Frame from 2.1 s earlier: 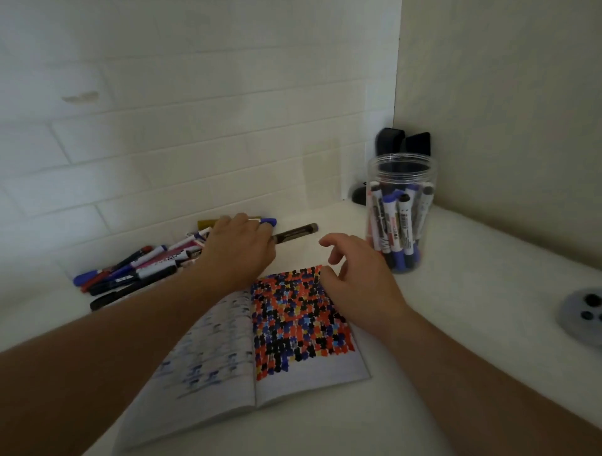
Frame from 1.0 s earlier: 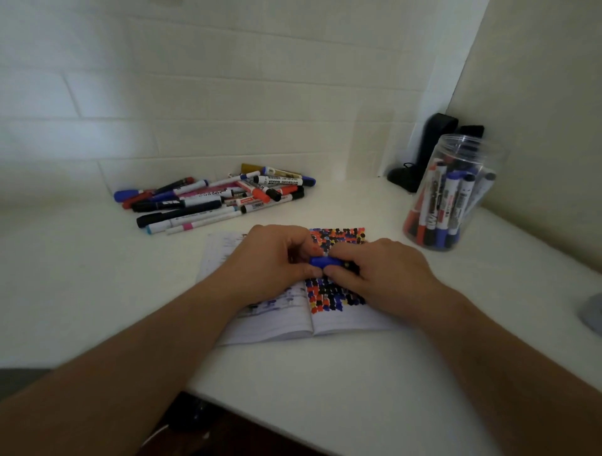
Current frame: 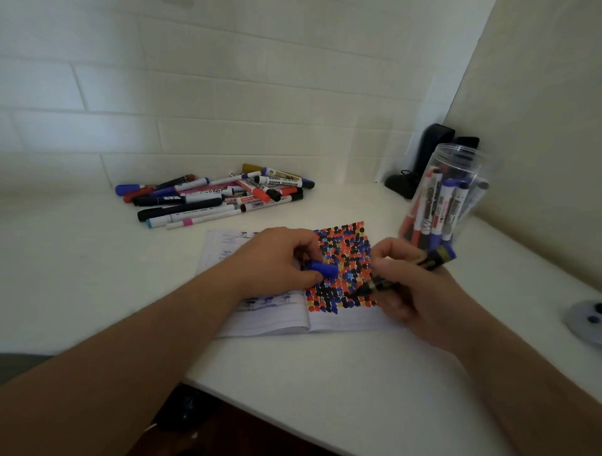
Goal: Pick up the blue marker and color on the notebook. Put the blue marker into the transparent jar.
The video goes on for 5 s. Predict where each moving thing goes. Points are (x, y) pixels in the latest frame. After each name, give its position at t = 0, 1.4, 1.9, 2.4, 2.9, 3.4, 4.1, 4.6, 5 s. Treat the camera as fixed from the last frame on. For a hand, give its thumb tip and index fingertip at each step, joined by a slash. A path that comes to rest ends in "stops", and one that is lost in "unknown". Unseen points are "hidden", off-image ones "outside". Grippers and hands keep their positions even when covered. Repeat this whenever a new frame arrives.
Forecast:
blue marker with black and gold barrel: (406, 271) (391, 276) (392, 276) (393, 276) (407, 256) (396, 257) (355, 261) (353, 263) (484, 165)
left hand: (321, 278)/(319, 260) (321, 278)/(319, 262) (321, 278)/(318, 262) (321, 277)/(319, 263) (321, 275)/(328, 254) (324, 274)/(331, 254) (313, 261)/(323, 251) (314, 265)/(323, 251) (327, 245)/(321, 253)
right hand: (368, 267)/(381, 273) (356, 287)/(371, 293) (356, 286)/(370, 295) (358, 284)/(375, 291) (377, 248)/(386, 258) (368, 250)/(372, 259) (380, 247)/(367, 262) (378, 250)/(373, 261) (522, 138)/(580, 128)

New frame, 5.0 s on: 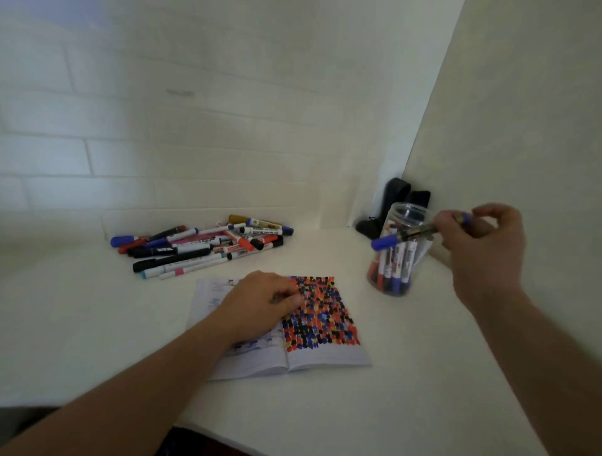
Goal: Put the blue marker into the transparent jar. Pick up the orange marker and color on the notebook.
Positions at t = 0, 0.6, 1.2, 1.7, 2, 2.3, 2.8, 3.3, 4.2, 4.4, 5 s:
orange marker with white barrel: (240, 241) (240, 241) (244, 244) (232, 243) (262, 266) (307, 282) (310, 306) (341, 283) (365, 312) (364, 314) (360, 315)
left hand: (302, 293)/(298, 299) (297, 300)/(302, 296) (242, 249)/(249, 235) (246, 244)/(237, 240) (249, 253)/(240, 253) (296, 281)/(291, 276) (297, 306)/(298, 301) (292, 310)/(292, 299) (297, 320)/(295, 309) stops
right hand: (442, 214)/(476, 210) (416, 208)/(428, 223) (336, 262)/(332, 262) (328, 271)/(324, 272) (322, 274)/(320, 261) (309, 292)/(301, 271) (296, 306)/(303, 308) (333, 289)/(342, 291) (328, 313)/(340, 324) (333, 323)/(345, 328) (332, 326)/(343, 330)

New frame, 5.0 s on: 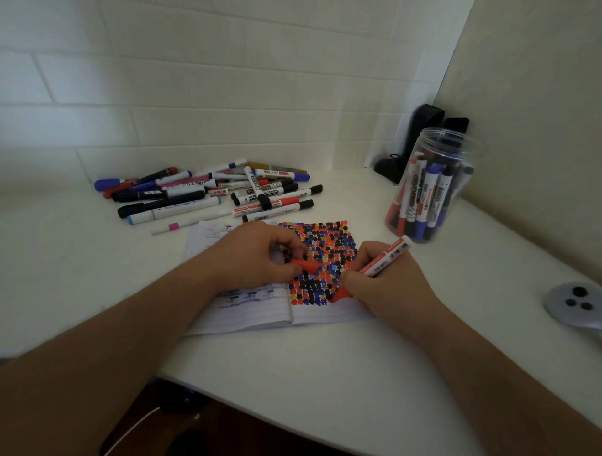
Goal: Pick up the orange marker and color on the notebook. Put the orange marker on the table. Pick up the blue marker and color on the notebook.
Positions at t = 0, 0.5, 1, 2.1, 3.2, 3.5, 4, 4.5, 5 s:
orange marker with white barrel: (378, 263) (379, 264) (384, 262) (359, 233) (321, 235) (310, 248) (86, 185) (65, 205) (49, 208)
blue marker with white barrel: (113, 183) (113, 183) (113, 183) (113, 183) (113, 183) (113, 183) (113, 183) (113, 183) (135, 176)
left hand: (303, 270)/(301, 257) (303, 270)/(302, 257) (304, 270)/(301, 258) (292, 241)/(296, 235) (283, 233)/(291, 233) (306, 254)/(293, 253) (82, 196)/(70, 199) (62, 216)/(41, 214) (144, 181)/(143, 172)
right hand: (343, 276)/(357, 280) (345, 277)/(357, 281) (348, 271)/(363, 278) (364, 224)/(365, 228) (334, 224)/(333, 235) (325, 237)/(326, 242) (346, 220)/(340, 209) (359, 218)/(352, 212) (362, 214)/(351, 211)

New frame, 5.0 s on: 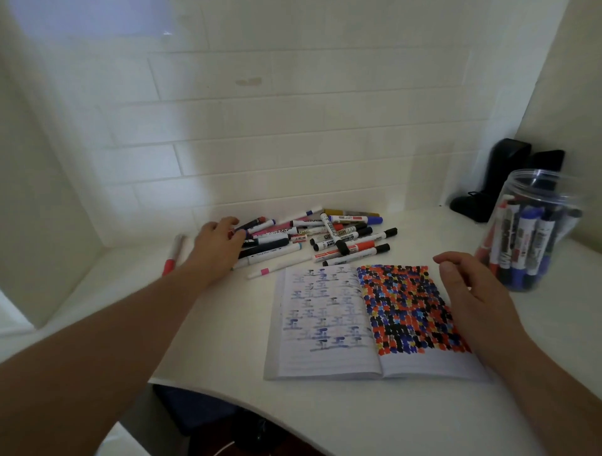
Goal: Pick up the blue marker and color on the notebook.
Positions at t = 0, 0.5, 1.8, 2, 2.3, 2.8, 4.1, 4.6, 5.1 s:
blue marker with white barrel: (232, 228) hidden (447, 303) (492, 294) (500, 301) (488, 326) (483, 331) (484, 330) (499, 320)
left hand: (240, 232)/(238, 223) (245, 227)/(251, 221) (416, 304)/(428, 279) (412, 324)/(407, 280) (391, 309)/(397, 296) (400, 321)/(411, 312) (403, 321)/(409, 309) (404, 322)/(409, 309) (411, 322)/(414, 303)
right hand: (449, 264)/(435, 259) (449, 263)/(434, 261) (421, 290)/(405, 273) (457, 288)/(438, 273) (442, 297)/(461, 304) (436, 329)/(462, 335) (432, 332)/(460, 338) (433, 330)/(463, 336) (446, 294)/(461, 303)

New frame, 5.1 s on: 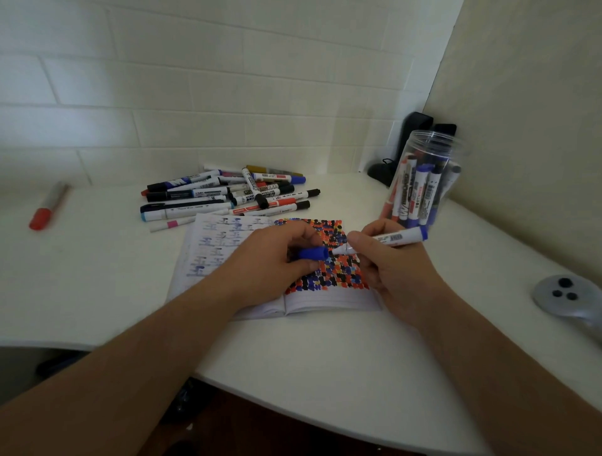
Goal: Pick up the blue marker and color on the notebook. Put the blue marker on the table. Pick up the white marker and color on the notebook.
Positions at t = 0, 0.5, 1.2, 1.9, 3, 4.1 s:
blue marker with white barrel: (384, 241) (345, 241) (338, 242) outside (10, 217) (10, 217)
thin white marker with pink band: (180, 222) (180, 222) (180, 222) (180, 222) (221, 203) (374, 249)
left hand: (319, 263)/(322, 244) (318, 249)/(324, 237) (310, 245)/(315, 230) outside (215, 201)/(214, 207) (303, 279)/(312, 271)
right hand: (350, 234)/(361, 241) (369, 228)/(344, 234) (363, 226)/(350, 243) (383, 222)/(377, 225) (345, 245)/(336, 248) (359, 230)/(350, 259)

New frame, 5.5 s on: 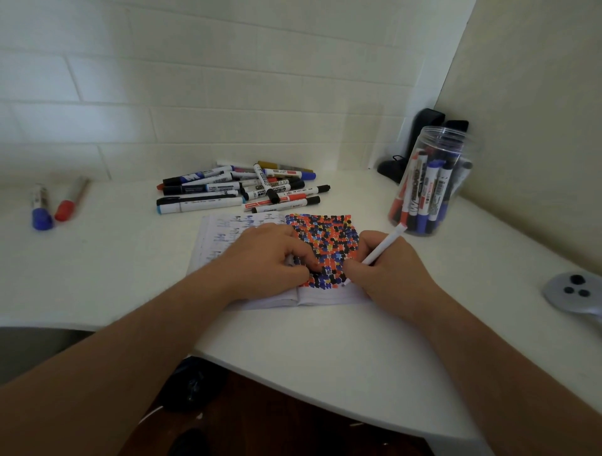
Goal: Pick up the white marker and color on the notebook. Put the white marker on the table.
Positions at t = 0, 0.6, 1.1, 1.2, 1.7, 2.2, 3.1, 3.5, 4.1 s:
thin white marker with pink band: (379, 250) (382, 251) (387, 241) (370, 242) (359, 245) (344, 243) (165, 150) (24, 203) (45, 207)
left hand: (310, 267)/(322, 267) (310, 267)/(322, 265) (297, 234)/(305, 225) (300, 239)/(306, 234) (304, 243)/(311, 241) (302, 245)/(309, 241) (145, 168)/(148, 172) (29, 214)/(17, 217) (173, 201)/(175, 196)
right hand: (348, 264)/(365, 269) (348, 258)/(366, 265) (358, 231)/(361, 243) (378, 230)/(355, 239) (373, 244)/(362, 241) (356, 240)/(347, 239) (374, 217)/(358, 218) (373, 226)/(368, 228) (375, 224)/(368, 231)

